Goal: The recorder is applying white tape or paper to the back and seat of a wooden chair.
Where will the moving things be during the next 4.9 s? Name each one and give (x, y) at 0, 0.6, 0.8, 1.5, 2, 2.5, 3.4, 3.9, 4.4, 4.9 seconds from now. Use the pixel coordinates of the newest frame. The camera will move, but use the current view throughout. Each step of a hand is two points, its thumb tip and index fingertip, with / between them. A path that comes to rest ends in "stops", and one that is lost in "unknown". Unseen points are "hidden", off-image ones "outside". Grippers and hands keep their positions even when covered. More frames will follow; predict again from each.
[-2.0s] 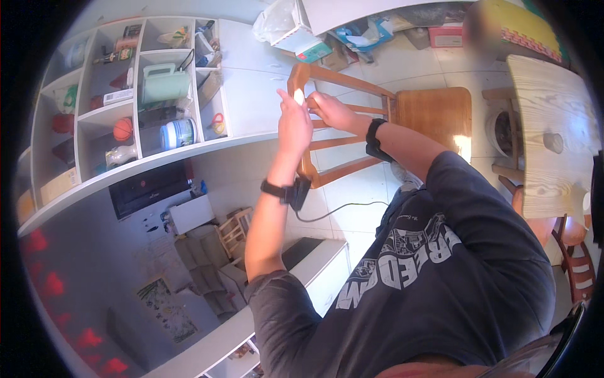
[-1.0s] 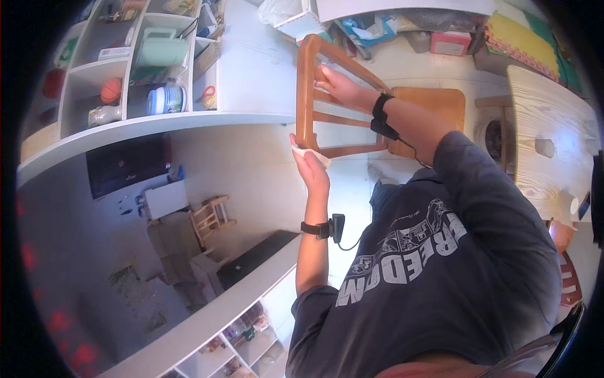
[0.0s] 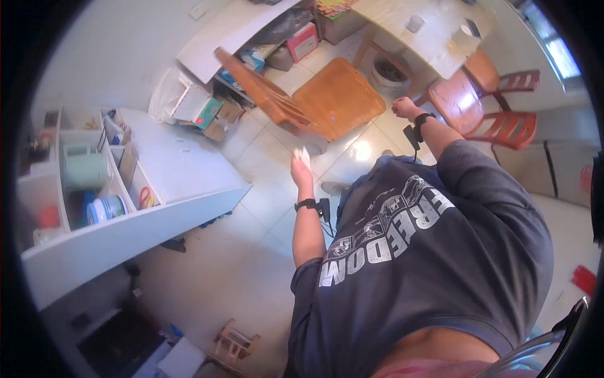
crumpled white tissue: (302, 155) (313, 170) (316, 175) (326, 162) (339, 143) (338, 130) (335, 98) (374, 118) (380, 110) (399, 119)
left hand: (299, 158)/(299, 156) (303, 214)/(306, 217) (316, 169)/(318, 174) (332, 165)/(327, 166) (342, 139)/(341, 145) (341, 129)/(339, 133) (343, 94)/(344, 91) (381, 111)/(383, 109) (380, 110)/(384, 107) (393, 117)/(401, 116)
right hand: (390, 102)/(390, 105) (438, 140)/(436, 142) (448, 159)/(445, 160) (440, 200)/(436, 203) (431, 175)/(428, 177) (434, 172)/(432, 175) (429, 191)/(426, 190) (428, 197)/(425, 196) (434, 179)/(432, 179) (403, 147)/(421, 129)

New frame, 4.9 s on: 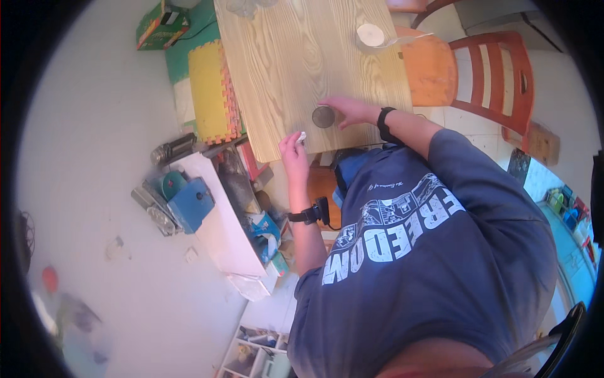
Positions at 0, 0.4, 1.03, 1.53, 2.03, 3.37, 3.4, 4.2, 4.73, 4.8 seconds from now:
crumpled white tissue: (301, 137) (319, 122) (322, 92) (321, 98) hidden (302, 111) (302, 113) (298, 142) hidden hidden
smoky drinking glass: (324, 116) (342, 105) (328, 97) (319, 103) (315, 112) (352, 92) (355, 92) (303, 82) stops
left hand: (298, 144)/(298, 134) (322, 123)/(317, 118) (327, 103)/(327, 98) (327, 105)/(324, 103) (332, 108)/(325, 112) (299, 115)/(299, 107) (298, 117)/(298, 109) (295, 141)/(293, 135) (319, 124)/(324, 125) (330, 118)/(336, 121)
right hand: (341, 127)/(321, 103) (351, 113)/(338, 91) (338, 97)/(322, 75) (332, 103)/(313, 85) (331, 110)/(312, 99) (359, 106)/(354, 81) (361, 106)/(356, 81) (371, 99)/(382, 70) (419, 125)/(425, 121) (426, 138)/(429, 138)

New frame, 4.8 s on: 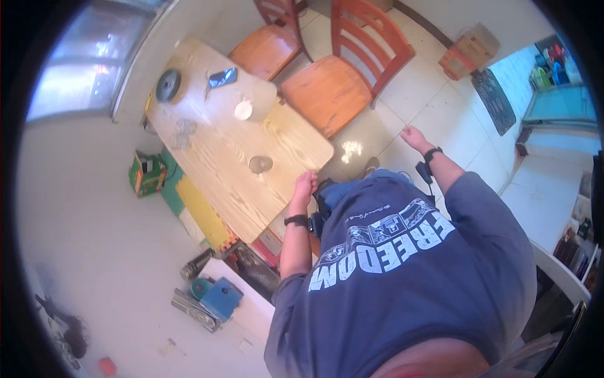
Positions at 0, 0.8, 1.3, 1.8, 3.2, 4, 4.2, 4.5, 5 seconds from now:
red-backed wooden chair with scratched seat: (349, 77) (349, 77) (297, 89) (307, 91) (272, 175) (294, 199) (292, 204) (312, 199) (332, 192)
left hand: (308, 170)/(315, 169) (307, 224)/(309, 226) (342, 227)/(342, 229) (336, 195)/(337, 197) (348, 152)/(347, 151) (360, 192)/(358, 192) (350, 184)/(348, 185) (351, 167)/(351, 168) (407, 199)/(408, 202)
right hand: (401, 133)/(404, 131) (450, 191)/(449, 196) (424, 51)/(423, 53) (391, 64)/(395, 55) (282, 98)/(280, 93) (301, 145)/(309, 139) (303, 154)/(310, 148) (312, 141)/(316, 136) (320, 149)/(319, 136)

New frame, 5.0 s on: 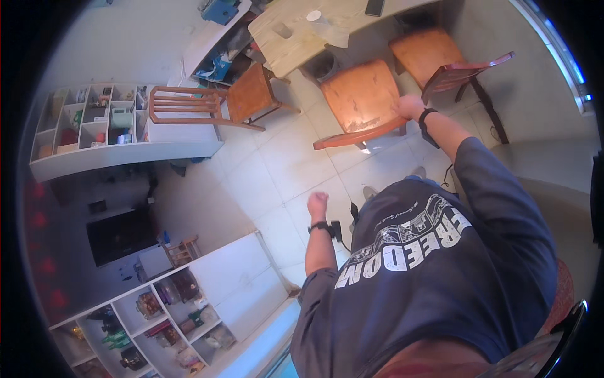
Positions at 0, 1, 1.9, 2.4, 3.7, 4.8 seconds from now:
crumpled white tissue: hidden (318, 222) (289, 228) (275, 226) (261, 142) hidden
red-backed wooden chair with scratched seat: (365, 113) (353, 130) (350, 142) (365, 155) (262, 140) (262, 140)
left hand: (327, 195)/(323, 196) (315, 217)/(319, 216) (285, 223)/(289, 223) (273, 220)/(275, 222) (265, 134)/(266, 137) (287, 93)/(289, 95)
right hand: (392, 108)/(402, 109) (347, 139)/(359, 137) (377, 168)/(389, 167) (400, 189)/(410, 189) (298, 86)/(306, 89) (365, 115)/(369, 117)

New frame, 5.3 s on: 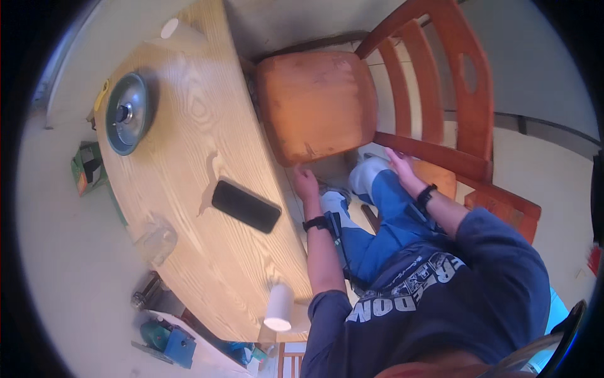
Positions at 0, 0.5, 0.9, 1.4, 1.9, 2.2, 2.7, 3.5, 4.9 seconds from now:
crumpled white tissue: hidden hidden (280, 194) (281, 215) (284, 221) (274, 230) (267, 214) hidden hidden
red-backed wooden chair with worn seat: (354, 104) (335, 104) (303, 108) (289, 149) (291, 163) stops
left hand: (306, 170)/(301, 165) (275, 172)/(273, 170) (277, 187)/(279, 191) (280, 209)/(280, 209) (282, 217)/(283, 216) (272, 226)/(272, 223) (272, 211)/(268, 209) (282, 204)/(282, 203) (296, 206)/(294, 206)
right hand: (390, 147)/(391, 147) (404, 138)/(407, 126) (369, 96)/(370, 86) (349, 123)/(350, 111) (302, 166)/(310, 159) (296, 195)/(295, 185) (307, 203)/(299, 180) (302, 191)/(298, 173) (301, 181)/(302, 170)

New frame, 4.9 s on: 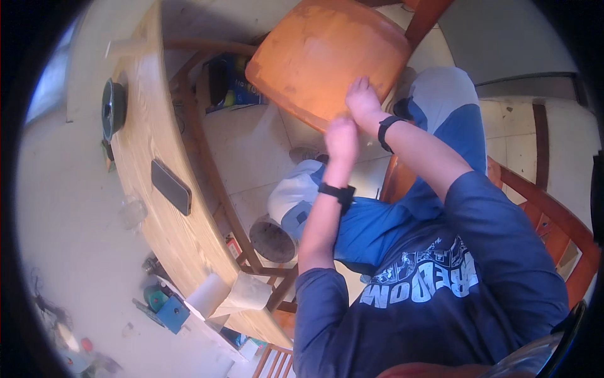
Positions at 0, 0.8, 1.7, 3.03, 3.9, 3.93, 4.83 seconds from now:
left hand: (350, 129)/(348, 129) (343, 131)/(341, 123) (327, 114)/(336, 113) (324, 115)/(334, 113) (313, 108)/(320, 108) (311, 110)/(317, 109) (280, 122)/(288, 121)
right hand: (357, 99)/(357, 85) (359, 97)/(356, 80) (365, 77)/(369, 74) (365, 112)/(368, 107) unknown

